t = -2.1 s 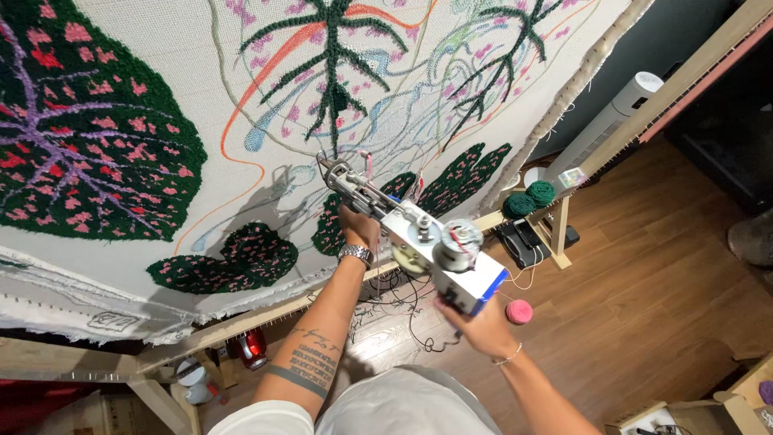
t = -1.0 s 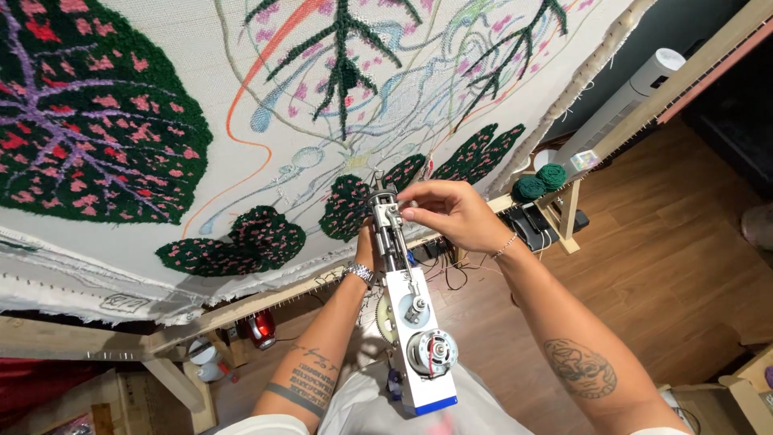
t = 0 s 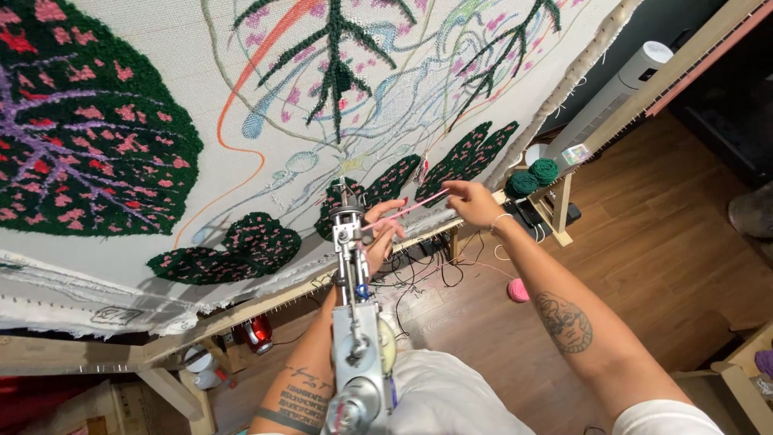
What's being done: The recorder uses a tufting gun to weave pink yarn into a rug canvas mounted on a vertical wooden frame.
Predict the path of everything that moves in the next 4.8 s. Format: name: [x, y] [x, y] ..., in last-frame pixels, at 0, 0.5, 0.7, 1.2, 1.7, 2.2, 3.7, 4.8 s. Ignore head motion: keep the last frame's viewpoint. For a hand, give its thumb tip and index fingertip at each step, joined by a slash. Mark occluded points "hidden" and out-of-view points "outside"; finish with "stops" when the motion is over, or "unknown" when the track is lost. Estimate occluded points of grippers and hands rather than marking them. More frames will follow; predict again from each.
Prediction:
white and blue tufting gun: [356, 324] [362, 324] [348, 319] [367, 320] [380, 323] [381, 318] [371, 310] [373, 311]
pink yarn strand: [411, 208] [408, 198] [374, 249] [371, 245] hidden hidden hidden [352, 228]
wire threader with yarn tassel: [423, 168] [423, 168] [423, 168] [426, 155] hidden hidden [303, 208] [303, 211]
left hand: [398, 226]/[401, 203] [405, 228]/[415, 224] [388, 222]/[400, 218] [372, 219]/[378, 211] [359, 227]/[376, 220] [352, 224]/[375, 225] [358, 236]/[353, 224] [338, 217]/[351, 199]
right hand: [451, 198]/[443, 184] [420, 183]/[412, 172] [432, 162]/[430, 151] [426, 125]/[431, 128] [347, 200]/[345, 193] [345, 198]/[332, 187] [364, 196]/[357, 190] [366, 196]/[362, 193]

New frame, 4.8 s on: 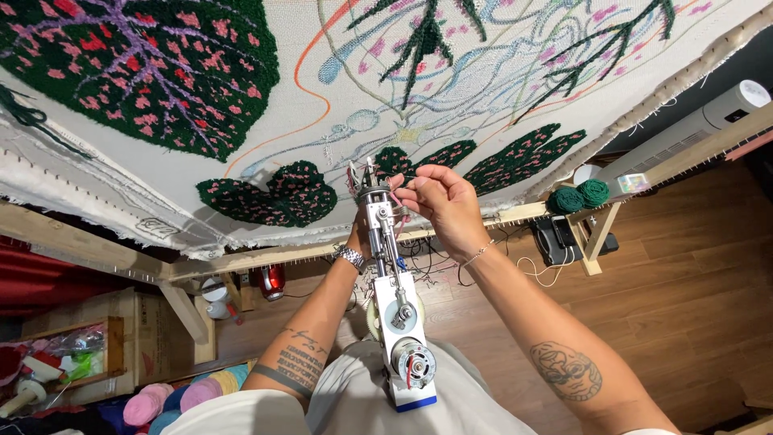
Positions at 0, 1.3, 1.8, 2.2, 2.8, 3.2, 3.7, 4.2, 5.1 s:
white and blue tufting gun: [395, 295] [396, 298] [399, 299] [405, 301] [410, 307] [406, 307] [398, 308] stops
pink yarn strand: [400, 208] [393, 194] [398, 211] [405, 197] [412, 198] [412, 197] [431, 194] [404, 200] [409, 201]
wire threader with yarn tassel: [351, 179] [350, 179] [368, 173] [361, 201] [406, 199] [432, 198] [441, 200] hidden hidden
left hand: [383, 193]/[399, 179] [374, 198]/[392, 203] [396, 205]/[405, 208] [391, 197]/[410, 192] [408, 210]/[416, 216] [410, 207]/[417, 184] [408, 222]/[420, 204] [417, 212]/[424, 200] [420, 214]/[425, 204]
right hand: [422, 179]/[418, 174] [394, 180]/[394, 166] [382, 187]/[380, 175] [403, 171]/[387, 148] [406, 176]/[395, 179] [426, 178]/[421, 181] [513, 211]/[515, 209] [436, 219]/[435, 222] [435, 216]/[431, 218]

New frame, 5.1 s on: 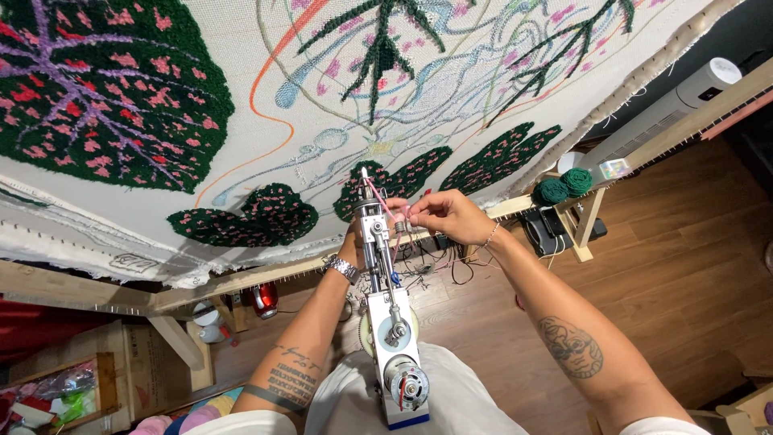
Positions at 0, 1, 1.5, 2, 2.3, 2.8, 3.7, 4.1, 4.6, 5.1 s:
white and blue tufting gun: [388, 309] [374, 310] [366, 307] [371, 312] [374, 308] [379, 302] stops
pink yarn strand: [386, 205] [363, 211] [350, 211] [357, 212] [361, 210] [376, 216] [419, 237] [371, 222] [385, 230] [390, 231]
wire threader with yarn tassel: hidden [496, 213] [442, 162] [442, 171] [443, 169] stops
left hand: [400, 217]/[405, 207] [379, 223]/[379, 226] [363, 218]/[364, 204] [348, 218]/[361, 225] [356, 215]/[375, 223] [382, 233]/[377, 233] [376, 228]/[368, 237] [376, 228]/[372, 221] [375, 225]/[378, 229] [380, 228]/[375, 221]
right hand: [414, 219]/[411, 220] [508, 144]/[506, 144] [486, 115]/[489, 115] [475, 126]/[479, 125] [428, 155]/[432, 152] [419, 231]/[414, 232] [513, 207]/[513, 211] [391, 247]/[383, 230] [411, 245]/[411, 245] [431, 252]/[435, 249]

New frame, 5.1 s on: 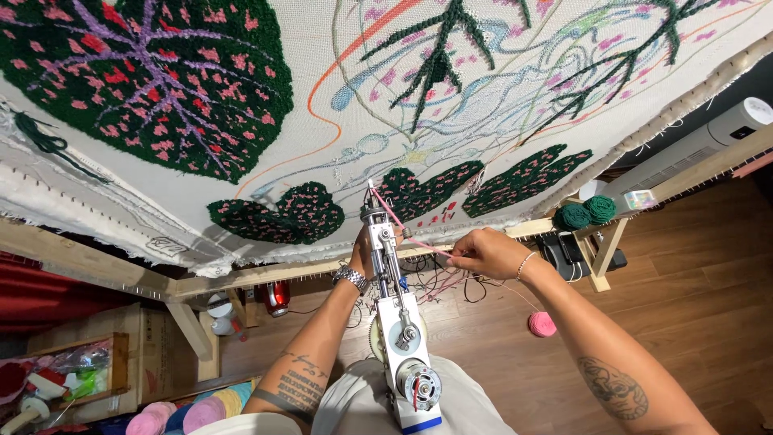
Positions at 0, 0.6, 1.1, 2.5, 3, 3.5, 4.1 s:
white and blue tufting gun: [397, 312] [395, 311] [396, 312] [399, 309] [392, 299] [437, 254] [522, 221]
pink yarn strand: [413, 240] [416, 243] [414, 252] [397, 214] [372, 205] [362, 180] [437, 134]
left hand: [401, 237]/[396, 230] [377, 224]/[388, 227] [379, 224]/[390, 230] [407, 243]/[407, 226] [379, 225]/[387, 217] [375, 223]/[373, 216] [437, 201]/[445, 205]
right hand: [451, 265]/[455, 263] [463, 266]/[468, 261] [455, 267]/[460, 266] [422, 233]/[425, 221] [426, 336]/[412, 307] [451, 325]/[451, 305] [544, 286]/[545, 281]

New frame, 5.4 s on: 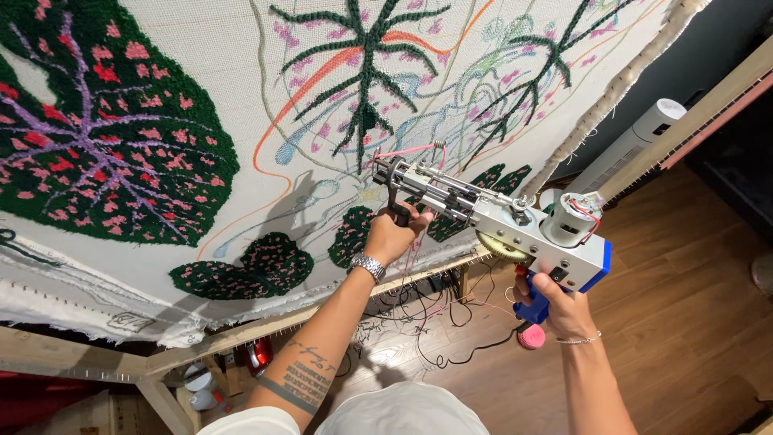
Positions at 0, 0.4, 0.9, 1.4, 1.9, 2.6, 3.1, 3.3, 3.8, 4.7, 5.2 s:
white and blue tufting gun: [501, 225] [499, 226] [499, 226] [488, 225] [487, 220] [489, 224] [489, 223] [486, 221] [481, 220] [479, 212] [458, 207]
pink yarn strand: [413, 150] [411, 151] [414, 153] [404, 156] [406, 151] [409, 152] [409, 151] [407, 151] [410, 146] [409, 137] [399, 126]
left hand: [430, 218]/[414, 220] [427, 219]/[427, 215] [427, 220]/[424, 224] [421, 220]/[420, 220] [423, 219]/[424, 222] [420, 228]/[418, 231] [419, 225]/[421, 229] [419, 224]/[424, 225] [421, 212]/[424, 216] [411, 211]/[420, 209] [411, 190]/[413, 197]
right hand: [538, 277]/[531, 259] [537, 279]/[532, 258] [536, 279]/[530, 262] [526, 279]/[523, 267] [525, 275]/[522, 267] [524, 278]/[523, 266] [523, 277]/[524, 267] [518, 278]/[520, 270] [502, 274]/[507, 270] [499, 265]/[504, 261] [468, 260]/[478, 256]

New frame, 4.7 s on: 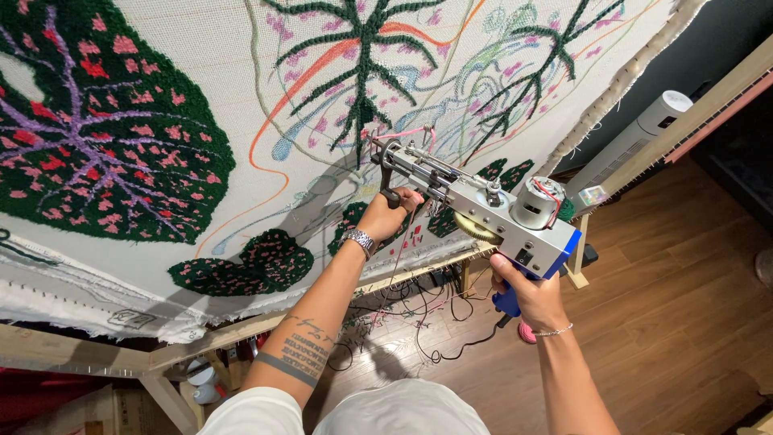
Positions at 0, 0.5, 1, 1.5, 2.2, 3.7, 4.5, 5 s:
white and blue tufting gun: [476, 207] [455, 201] [451, 203] [459, 197] [487, 209] [510, 210] [481, 211] [480, 211]
pink yarn strand: [407, 132] [397, 121] [396, 118] [402, 113] [415, 135] [430, 122] [411, 133] [410, 133]
left hand: [410, 206]/[418, 203] [409, 185]/[411, 192] [404, 196]/[406, 187] [413, 184]/[407, 183] [430, 196]/[434, 202] [445, 199]/[443, 193] [431, 208]/[428, 213] [430, 208]/[430, 206]
right hand: [495, 259]/[500, 255] [464, 254]/[474, 250] [457, 252]/[461, 248] [466, 249]/[471, 246] [505, 267]/[511, 263] [523, 272]/[527, 256] [497, 268]/[501, 263] [495, 268]/[499, 262]

